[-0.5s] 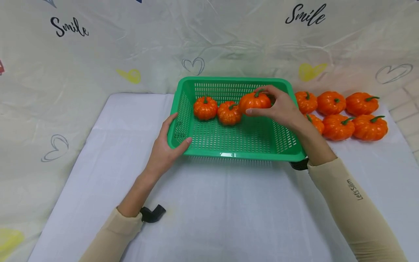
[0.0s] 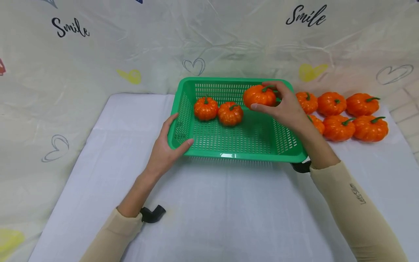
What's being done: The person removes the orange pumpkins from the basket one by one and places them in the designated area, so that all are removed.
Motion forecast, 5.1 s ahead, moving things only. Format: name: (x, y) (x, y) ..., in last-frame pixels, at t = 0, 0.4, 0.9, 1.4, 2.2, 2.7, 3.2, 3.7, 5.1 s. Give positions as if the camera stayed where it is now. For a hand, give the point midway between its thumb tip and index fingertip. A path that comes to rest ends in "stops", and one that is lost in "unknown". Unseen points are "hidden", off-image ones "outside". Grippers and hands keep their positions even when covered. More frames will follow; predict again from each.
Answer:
orange toy pumpkin: (259, 98) (264, 99) (278, 99) (291, 101) (314, 109) (326, 121) (328, 130) (326, 137) (318, 152)
right hand: (263, 94) (269, 96) (282, 97) (298, 98) (322, 106) (334, 119) (336, 127) (335, 135) (322, 150)

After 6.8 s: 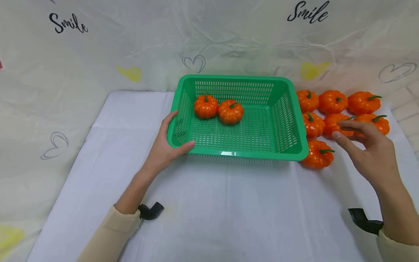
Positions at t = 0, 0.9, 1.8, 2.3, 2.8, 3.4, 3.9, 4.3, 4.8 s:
right hand: (342, 128) (308, 113) (273, 107) (260, 113) (249, 115) (241, 114) (236, 113) (236, 114) (236, 123)

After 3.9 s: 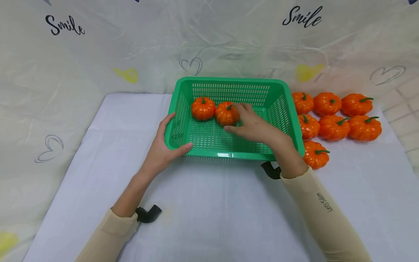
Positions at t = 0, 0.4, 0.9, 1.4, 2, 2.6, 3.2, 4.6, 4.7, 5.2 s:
orange toy pumpkin: (227, 114) (226, 114) (227, 120) (227, 128) (227, 124) (231, 124) (235, 121) (248, 115) (251, 115) (266, 111)
right hand: (233, 115) (233, 116) (233, 124) (233, 132) (232, 126) (235, 124) (241, 118) (254, 110) (257, 110) (273, 107)

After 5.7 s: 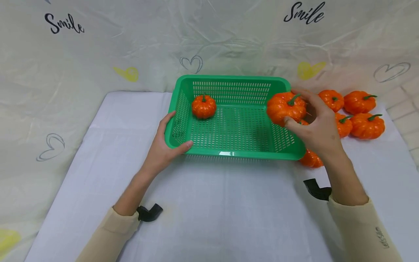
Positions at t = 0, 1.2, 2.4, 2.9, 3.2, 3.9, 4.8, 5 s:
orange toy pumpkin: (286, 109) (338, 116) (356, 132) (355, 142) (350, 147) (343, 153) (339, 155) (339, 155)
right hand: (295, 104) (342, 110) (370, 128) (373, 138) (367, 143) (358, 150) (371, 139) (366, 135)

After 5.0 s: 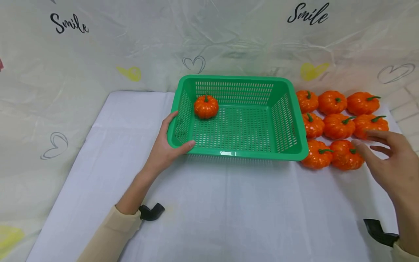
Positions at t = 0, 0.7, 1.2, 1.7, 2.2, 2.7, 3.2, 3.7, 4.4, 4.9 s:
right hand: (369, 137) (340, 126) (321, 124) (306, 119) (304, 114) (286, 108) (273, 103) (268, 94) (266, 84) (255, 77)

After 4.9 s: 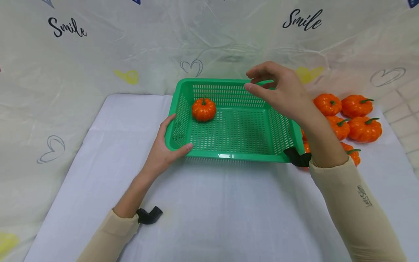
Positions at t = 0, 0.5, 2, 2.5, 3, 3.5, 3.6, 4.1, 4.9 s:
orange toy pumpkin: (204, 110) (204, 110) (204, 110) (203, 110) (199, 112) (199, 117) (198, 118) (199, 120) (203, 114)
right hand: (252, 81) (240, 81) (213, 105) (211, 110) (210, 113) (206, 115) (205, 116) (205, 120) (210, 114)

